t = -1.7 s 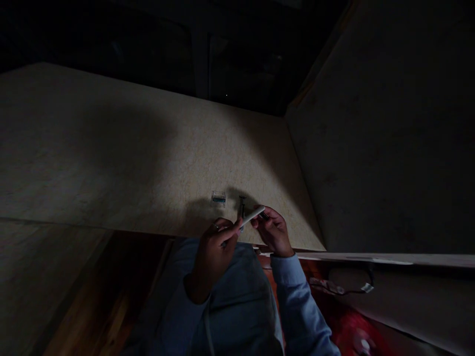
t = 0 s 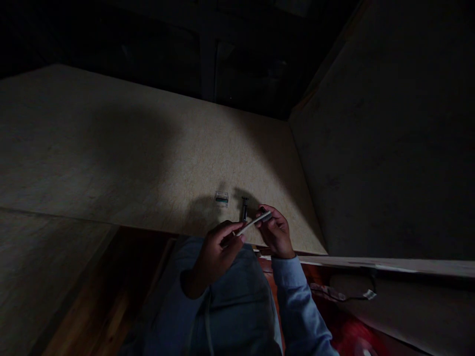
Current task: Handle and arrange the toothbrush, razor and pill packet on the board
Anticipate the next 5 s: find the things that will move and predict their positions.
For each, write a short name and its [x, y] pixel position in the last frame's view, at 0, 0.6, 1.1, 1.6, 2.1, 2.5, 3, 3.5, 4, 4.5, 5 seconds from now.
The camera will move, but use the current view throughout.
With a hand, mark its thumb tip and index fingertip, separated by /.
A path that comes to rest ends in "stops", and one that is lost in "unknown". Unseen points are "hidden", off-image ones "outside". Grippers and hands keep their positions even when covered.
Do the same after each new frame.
white toothbrush with dark bristles: [251, 224] [262, 216] [243, 210] [246, 220] [243, 211] [252, 222] [254, 226] [257, 233] [248, 221] [252, 227] [255, 233]
dark green razor cartridge: [266, 218] [261, 215] [256, 213] [260, 220] [263, 218] [265, 219] stops
left hand: [243, 236]/[248, 227] [259, 222]/[263, 221] [262, 219]/[254, 228] [266, 229]/[259, 231] [239, 221]/[245, 219] [245, 230]/[251, 223] [248, 233]/[252, 226] [252, 239]/[257, 235] [242, 228]/[246, 223] [247, 234]/[252, 234] [249, 239]/[257, 239]
right hand: [269, 221]/[261, 208] [268, 226]/[262, 214] [261, 231]/[261, 212] [262, 237]/[257, 214] [268, 226]/[259, 212] [269, 223]/[262, 210] [270, 226]/[262, 211] stops

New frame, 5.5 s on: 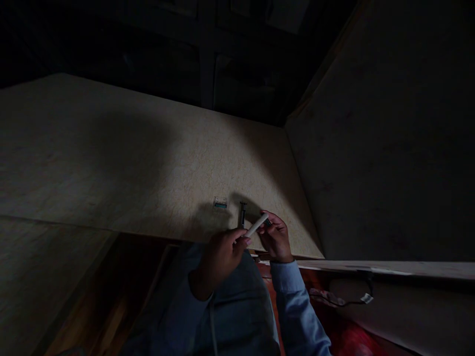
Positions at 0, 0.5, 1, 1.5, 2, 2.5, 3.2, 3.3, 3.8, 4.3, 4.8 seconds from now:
white toothbrush with dark bristles: [252, 229] [245, 219] [214, 204] [202, 200] [205, 202] [205, 202] [205, 213] [206, 214] [238, 221] [290, 227] [292, 234]
dark green razor cartridge: [266, 222] [266, 218] [266, 216] [261, 212] [306, 219] [305, 219] [303, 218] [303, 218] [303, 218] hidden hidden
left hand: [249, 239]/[252, 242] [245, 228]/[249, 233] [213, 212]/[217, 222] [201, 208]/[202, 204] [203, 209]/[204, 205] [204, 209]/[203, 205] [206, 210]/[206, 205] [206, 210]/[206, 205] [240, 216]/[240, 210] [290, 218]/[290, 210] [294, 225]/[292, 216]
right hand: [269, 227]/[262, 213] [274, 225]/[264, 212] [270, 223]/[264, 210] [259, 220]/[263, 208] [297, 222]/[298, 223] [303, 225]/[301, 219] [304, 226]/[307, 219] [304, 226]/[308, 220] [304, 223]/[303, 224] stops

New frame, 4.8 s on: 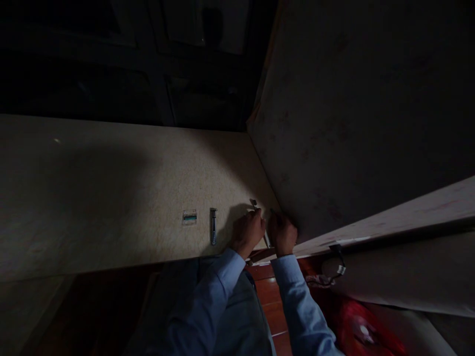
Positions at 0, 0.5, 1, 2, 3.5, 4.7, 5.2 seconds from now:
white toothbrush with dark bristles: [264, 229] [254, 219] [256, 229] stops
clear plastic cartridge packet: [189, 217] [189, 217] [189, 217] [183, 227] hidden hidden hidden
teal-striped razor cartridge: [189, 218] [189, 218] [189, 218] [188, 225] [236, 243] [249, 243] [250, 243]
left hand: [263, 220]/[262, 213] [260, 221]/[262, 215] [190, 224]/[187, 207] [191, 231]/[189, 214] [270, 210]/[268, 199] [273, 224]/[272, 220] [273, 226]/[275, 220]
right hand: [274, 217]/[274, 216] [276, 218]/[274, 216] [277, 217]/[279, 214] [189, 225]/[186, 226] [237, 246]/[237, 247] [249, 246]/[250, 248] [251, 246]/[251, 247]

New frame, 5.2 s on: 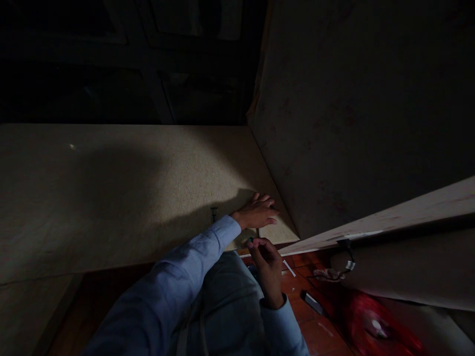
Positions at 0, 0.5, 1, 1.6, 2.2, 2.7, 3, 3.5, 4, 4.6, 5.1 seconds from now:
black and silver razor handle: [215, 215] [215, 215] [215, 215] [215, 215] [215, 215] [215, 215] [215, 215] [215, 215] [203, 220] [193, 215] [195, 216]
teal-striped razor cartridge: [251, 240] [252, 240] [254, 239] [258, 234] [258, 235] [258, 235] [258, 235] [253, 230] [238, 217] [218, 211] [219, 210]
left hand: [275, 222]/[277, 215] [276, 225]/[275, 219] [268, 229]/[270, 217] [267, 219]/[269, 213] [271, 217]/[270, 210] [270, 213]/[270, 207] [267, 214]/[267, 209] [230, 204]/[223, 193] [212, 215]/[212, 209] [205, 214]/[208, 206] [207, 215]/[210, 208]
right hand: [251, 243]/[251, 245] [252, 243]/[252, 245] [254, 243]/[255, 244] [257, 236]/[257, 240] [257, 238]/[258, 240] [257, 239]/[259, 241] [258, 238]/[258, 241] [252, 235]/[253, 236] [236, 221]/[239, 222] [216, 213]/[219, 213] [217, 215]/[221, 205]

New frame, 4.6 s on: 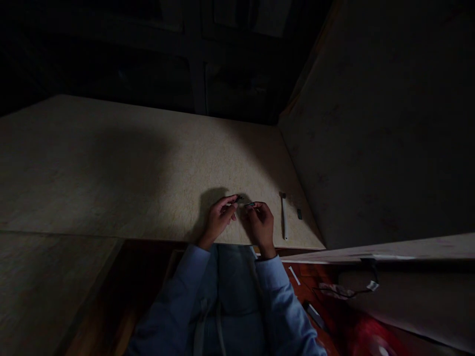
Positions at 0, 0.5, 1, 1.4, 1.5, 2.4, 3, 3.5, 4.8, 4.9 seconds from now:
black and silver razor handle: [232, 204] [235, 205] [231, 205] [231, 204] [232, 204] [227, 204] [228, 207] [231, 211] [245, 215] [245, 215]
teal-striped razor cartridge: [251, 205] [251, 204] [246, 205] [243, 206] [243, 206] [238, 203] [240, 204] [243, 206] [251, 214] [251, 214]
left hand: [238, 205]/[238, 197] [241, 206]/[241, 200] [243, 206]/[240, 201] [242, 207]/[240, 200] [242, 207]/[240, 199] [236, 203]/[231, 202] [237, 206]/[236, 204] [241, 211]/[239, 209] [243, 219]/[247, 212] [244, 219]/[248, 213]
right hand: [249, 206]/[250, 207] [251, 208]/[252, 199] [247, 211]/[248, 198] [245, 213]/[242, 208] [245, 212]/[243, 207] [242, 209]/[239, 205] [240, 209]/[236, 205] [243, 210]/[241, 206] [253, 222]/[249, 209] [252, 223]/[249, 209]

